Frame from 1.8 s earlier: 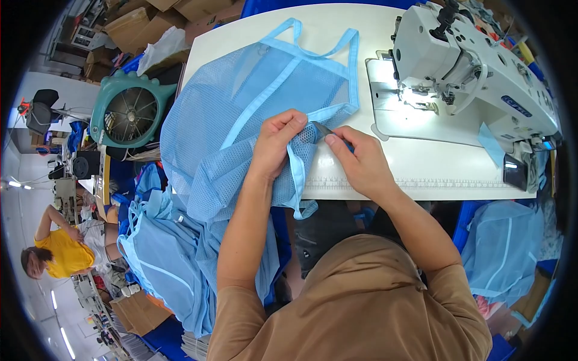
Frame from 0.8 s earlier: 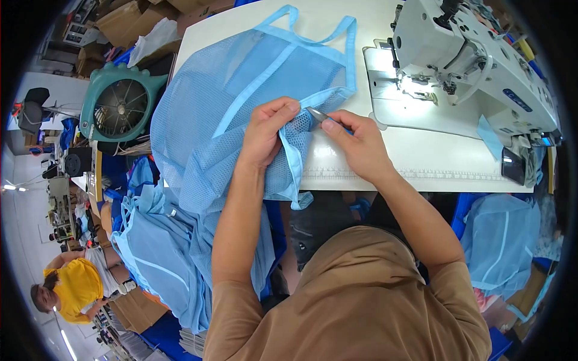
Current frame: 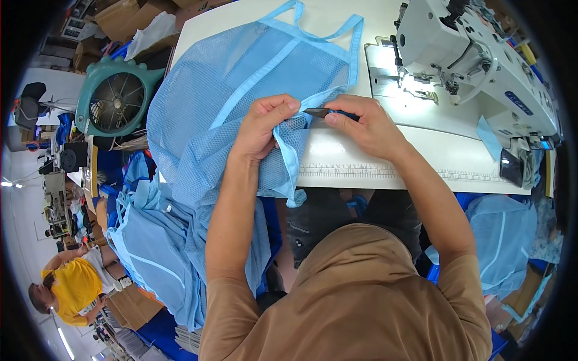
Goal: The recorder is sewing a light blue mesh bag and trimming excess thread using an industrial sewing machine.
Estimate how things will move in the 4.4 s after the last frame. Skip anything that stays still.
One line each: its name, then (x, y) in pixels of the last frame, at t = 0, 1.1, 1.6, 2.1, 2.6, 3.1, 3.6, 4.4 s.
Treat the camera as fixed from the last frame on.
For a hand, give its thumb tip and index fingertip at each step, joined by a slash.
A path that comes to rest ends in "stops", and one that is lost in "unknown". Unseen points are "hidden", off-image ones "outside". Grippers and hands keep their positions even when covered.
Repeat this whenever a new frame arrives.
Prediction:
right hand: (328, 120)/(326, 111) (326, 122)/(325, 124) (326, 121)/(324, 115) (325, 123)/(321, 121) (334, 123)/(331, 113) (332, 125)/(327, 119) (331, 123)/(328, 119) (339, 125)/(337, 116)

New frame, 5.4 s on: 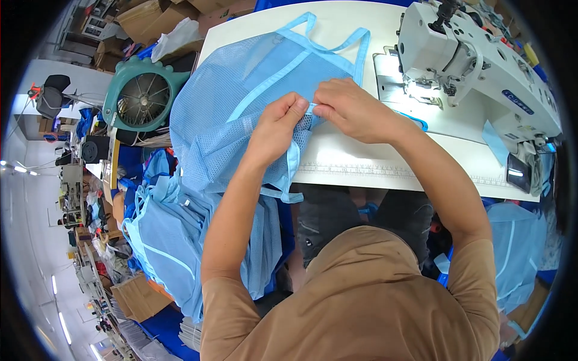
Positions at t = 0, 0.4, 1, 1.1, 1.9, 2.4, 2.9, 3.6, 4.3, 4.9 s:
light blue mesh bag: (255, 101) (255, 98) (253, 95) (250, 96) (127, 237) (359, 226) (360, 210) (358, 209) (355, 211) (355, 213)
blue-handled thread snips: (411, 120) (411, 120) (411, 120) (411, 120) (411, 120) (411, 120) (422, 131) (476, 123) (480, 119) (480, 119)
left hand: (306, 102)/(305, 117) (307, 103)/(303, 114) (301, 102)/(304, 109) (298, 104)/(301, 110) (42, 233)/(40, 218) (351, 118)/(349, 122) (364, 123)/(365, 124) (369, 125)/(367, 127) (368, 121)/(370, 129) (371, 127)/(368, 131)
right hand: (315, 111)/(324, 113) (320, 106)/(318, 103) (320, 108)/(321, 105) (319, 108)/(317, 103) (145, 240)/(160, 220) (442, 168)/(436, 161) (428, 146)/(429, 134) (482, 143)/(488, 140) (377, 131)/(379, 128) (379, 129)/(379, 133)

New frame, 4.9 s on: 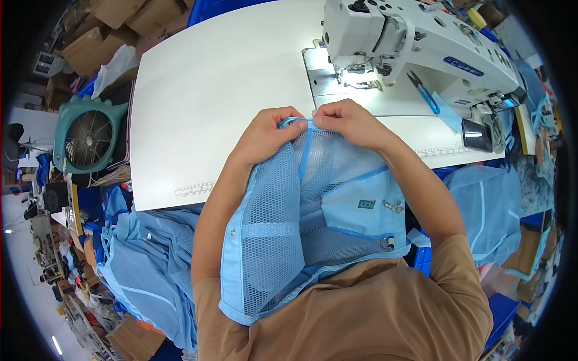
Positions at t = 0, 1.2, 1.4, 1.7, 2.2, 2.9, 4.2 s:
light blue mesh bag: (307, 215) (318, 213) (317, 212) (319, 210) (313, 206) (320, 208) (318, 211)
small metal seam guide: (368, 85) (355, 85) (352, 85) (360, 86) (358, 86) (361, 86) (369, 87)
right hand: (315, 125)/(315, 130) (358, 85)/(372, 75) (350, 84)/(369, 74) (368, 85)/(375, 83) (370, 85)/(374, 85) (377, 89)/(379, 78) (375, 89)/(382, 89)

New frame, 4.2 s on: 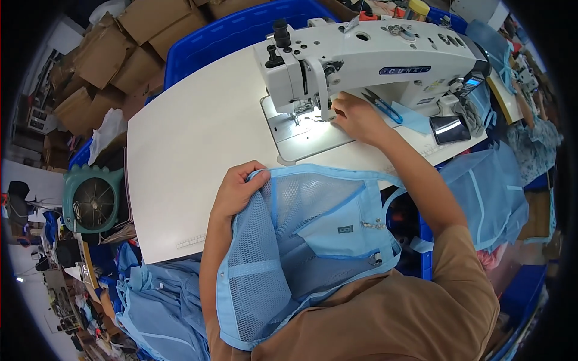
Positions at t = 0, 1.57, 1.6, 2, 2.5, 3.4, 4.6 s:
light blue mesh bag: (298, 245) (296, 247) (296, 246) (294, 249) (296, 249) (321, 218) (339, 215)
left hand: (268, 174)/(269, 178) (267, 171)/(268, 176) (267, 170)/(269, 175) (267, 172)/(268, 178) (263, 169)/(264, 175) (296, 135)/(291, 143) (297, 146)/(302, 135)
right hand: (331, 119)/(338, 116) (319, 120)/(328, 118) (320, 119)/(328, 118) (321, 117)/(329, 115) (325, 160)/(330, 164) (314, 152)/(313, 138) (327, 113)/(334, 109)

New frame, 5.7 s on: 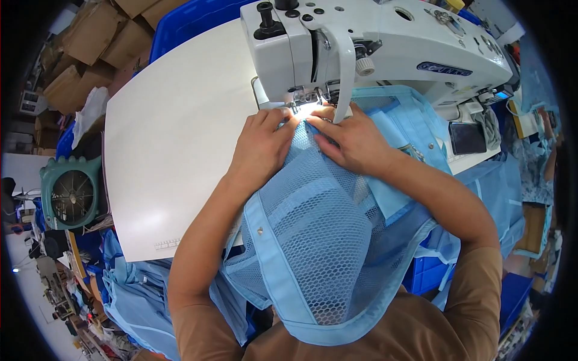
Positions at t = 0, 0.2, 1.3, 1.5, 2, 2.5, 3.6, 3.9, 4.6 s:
light blue mesh bag: (339, 221) (341, 220) (340, 212) (341, 213) (342, 211) (339, 210) stops
left hand: (290, 136)/(298, 121) (292, 134)/(300, 120) (285, 137)/(294, 120) (284, 138)/(293, 121) (285, 139)/(296, 122) (283, 139)/(293, 123) (282, 129)/(292, 115) (283, 128)/(294, 113) (286, 122)/(285, 120)
right hand: (319, 141)/(312, 120) (323, 137)/(318, 119) (317, 141)/(315, 123) (319, 138)/(316, 120) (319, 139)/(320, 124) (317, 140)/(325, 131) (318, 134)/(318, 121) (318, 133)/(315, 117) (336, 98)/(346, 91)

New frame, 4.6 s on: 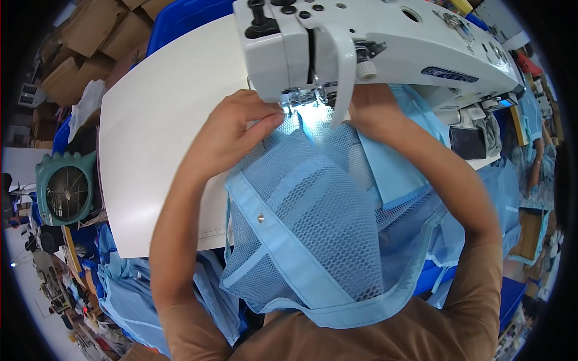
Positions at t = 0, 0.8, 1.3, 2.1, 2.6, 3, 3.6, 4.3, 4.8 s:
light blue mesh bag: (330, 212) (290, 216) (226, 188) (217, 173) (214, 173) (215, 171) (213, 169) (213, 168) (210, 163)
left hand: (280, 123)/(279, 121) (202, 194)/(208, 163) (249, 133)/(258, 115) (284, 143)/(291, 126) (284, 147)/(298, 128) (283, 147)/(297, 129) (282, 143)/(296, 125) stops
right hand: (334, 98)/(344, 91) (342, 113)/(349, 115) (318, 149)/(324, 153) (313, 143)/(307, 132) (315, 142)/(309, 131) stops

